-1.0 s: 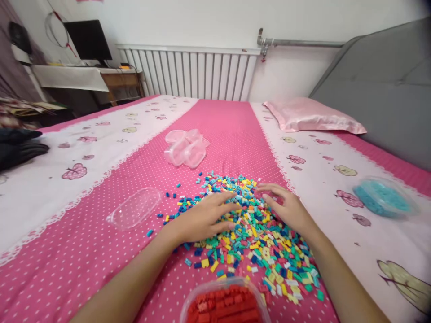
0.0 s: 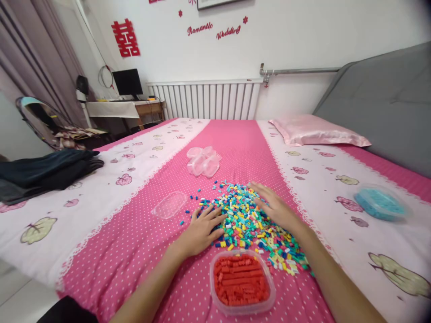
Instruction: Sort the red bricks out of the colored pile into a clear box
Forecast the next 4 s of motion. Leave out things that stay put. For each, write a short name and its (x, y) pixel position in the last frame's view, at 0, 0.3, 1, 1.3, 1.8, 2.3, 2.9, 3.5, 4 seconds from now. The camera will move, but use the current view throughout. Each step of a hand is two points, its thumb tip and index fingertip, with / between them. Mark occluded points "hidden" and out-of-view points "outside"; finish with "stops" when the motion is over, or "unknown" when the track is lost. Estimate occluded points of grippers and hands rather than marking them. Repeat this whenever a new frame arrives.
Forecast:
clear box of red bricks: (241, 281) (241, 281) (241, 281) (241, 281) (240, 270) (240, 275) (239, 277) (238, 282) (237, 282)
clear plastic lid: (170, 205) (170, 205) (171, 206) (175, 199) (236, 269) (239, 273) (239, 276) (239, 280) (237, 280)
left hand: (225, 231)/(229, 218) (196, 222)/(203, 214) (172, 217)/(165, 204) (175, 208)/(169, 197) (234, 303)/(240, 251) (246, 316)/(238, 255) (235, 304)/(236, 259) (233, 319)/(236, 260) (221, 259)/(216, 271)
right hand: (252, 199)/(245, 186) (236, 215)/(230, 205) (255, 220)/(251, 201) (274, 246)/(265, 228) (272, 261)/(260, 236) (261, 269)/(251, 245) (263, 276)/(252, 250) (260, 280)/(252, 255) (262, 284)/(255, 257)

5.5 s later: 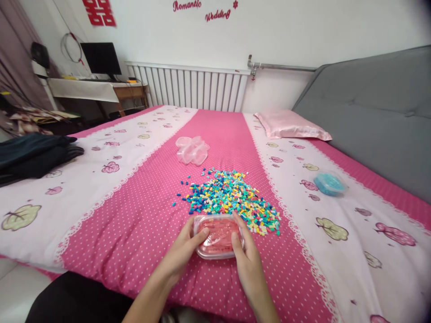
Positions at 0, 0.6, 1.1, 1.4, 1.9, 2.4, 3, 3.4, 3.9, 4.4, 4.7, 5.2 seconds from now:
clear box of red bricks: (218, 238) (218, 239) (218, 240) (219, 244) (219, 246) (220, 246) (216, 239) (219, 237) (222, 233) (225, 236) (224, 240) (222, 239)
clear plastic lid: (218, 235) (218, 236) (218, 238) (219, 241) (219, 243) (220, 244) (216, 237) (219, 236) (222, 231) (225, 233) (224, 238) (222, 236)
left hand: (211, 227)/(209, 218) (211, 227)/(210, 220) (211, 222)/(208, 219) (212, 225)/(210, 220) (211, 222)/(211, 221) (218, 234)/(212, 224) (215, 234)/(209, 217) (218, 239)/(209, 215) (216, 245)/(210, 215) (219, 223)/(219, 215) (222, 218)/(218, 219) (197, 171)/(194, 168)
right hand: (234, 232)/(232, 215) (232, 232)/(230, 219) (232, 233)/(230, 220) (235, 223)/(229, 223) (233, 224)/(226, 224) (225, 234)/(226, 225) (232, 235)/(232, 219) (235, 233)/(234, 219) (235, 234)/(238, 218) (235, 231)/(236, 219) (240, 228)/(231, 222) (240, 229)/(232, 223)

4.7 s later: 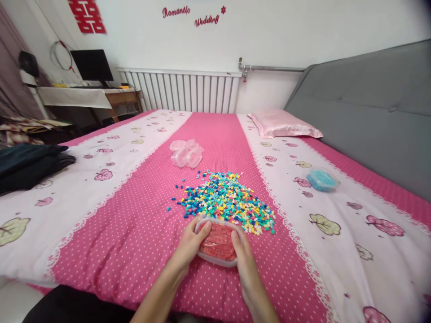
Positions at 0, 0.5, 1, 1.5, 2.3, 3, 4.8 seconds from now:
clear box of red bricks: (219, 243) (218, 242) (218, 242) (222, 242) (232, 239) (231, 242) hidden
clear plastic lid: (219, 240) (218, 239) (218, 240) (222, 240) (232, 237) (231, 240) hidden
clear plastic box: (194, 158) (194, 158) (184, 189) (171, 228) (186, 236) (184, 240) (188, 234)
clear plastic lid: hidden hidden hidden (172, 225) (186, 222) (151, 181) (164, 182)
left hand: (216, 221)/(213, 222) (191, 175)/(188, 172) unknown
right hand: (234, 230)/(226, 224) (235, 231)/(227, 225) (236, 231)/(229, 225) (239, 230)/(232, 223) (246, 229)/(234, 224) (246, 232)/(234, 228) unknown

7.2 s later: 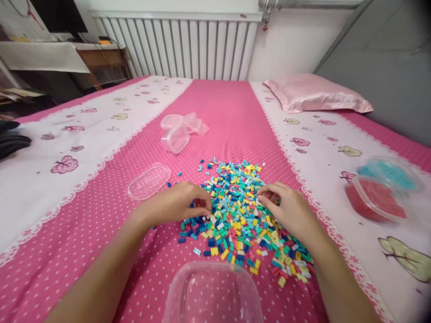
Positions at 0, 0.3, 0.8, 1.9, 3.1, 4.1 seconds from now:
clear plastic box: (213, 296) (213, 296) (213, 296) (213, 296) (213, 296) (231, 277)
small light blue brick: hidden hidden hidden hidden (259, 195) (207, 249)
left hand: (211, 213)/(210, 219) (192, 186)/(196, 190) (193, 184)/(193, 187) (212, 196)/(213, 196) (194, 199)/(196, 201) (183, 263)/(184, 262)
right hand: (260, 198)/(258, 200) (258, 193)/(261, 205) (252, 190)/(252, 199) (241, 216)/(241, 218) (262, 196)/(261, 194) (219, 259)/(219, 261)

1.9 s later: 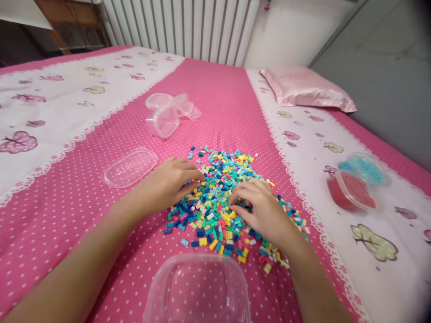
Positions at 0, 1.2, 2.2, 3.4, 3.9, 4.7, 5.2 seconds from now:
clear plastic box: (198, 293) (198, 293) (219, 265) (227, 305) (229, 309) (228, 311) (232, 310)
small light blue brick: hidden (251, 183) (218, 237) (185, 279) (191, 282) (190, 288) (187, 278)
left hand: (202, 184)/(204, 184) (182, 187)/(185, 190) (168, 256)/(169, 255) (192, 277)/(181, 280) (191, 275)/(173, 278) (191, 274)/(172, 284) (187, 273)/(179, 279)
right hand: (232, 205)/(231, 207) (254, 185)/(253, 183) (210, 252)/(210, 254) (207, 269)/(198, 289) (210, 291)/(198, 289) (214, 292)/(201, 288) (274, 225)/(252, 224)

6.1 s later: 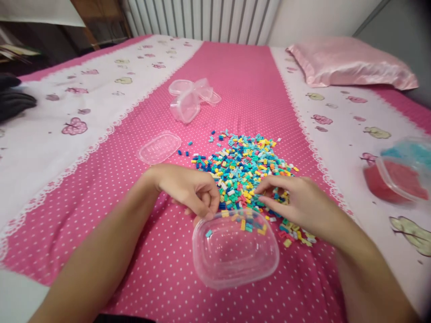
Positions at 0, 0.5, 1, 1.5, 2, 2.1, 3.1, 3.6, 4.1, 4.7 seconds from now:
clear plastic box: (235, 249) (226, 256) (226, 251) (229, 253) (229, 257) (230, 257) (234, 262) (236, 258) stops
small light blue brick: (257, 196) (239, 215) (221, 234) (224, 239) (221, 235) (220, 236) (216, 237) stops
left hand: (212, 234)/(208, 225) (204, 231)/(201, 230) (201, 231)/(198, 230) (202, 227)/(200, 236) (204, 228)/(201, 239) (204, 228)/(201, 239) (208, 235)/(198, 239) (229, 174)/(222, 180) (232, 181)/(235, 185) (231, 182)/(234, 185)
right hand: (263, 196)/(258, 198) (226, 235)/(214, 245) (230, 234)/(222, 235) (254, 251)/(230, 249) (234, 251)/(222, 252) (233, 251)/(219, 252) (249, 237)/(225, 242) (279, 164)/(276, 160) (256, 197)/(254, 195) (252, 196)/(247, 192)

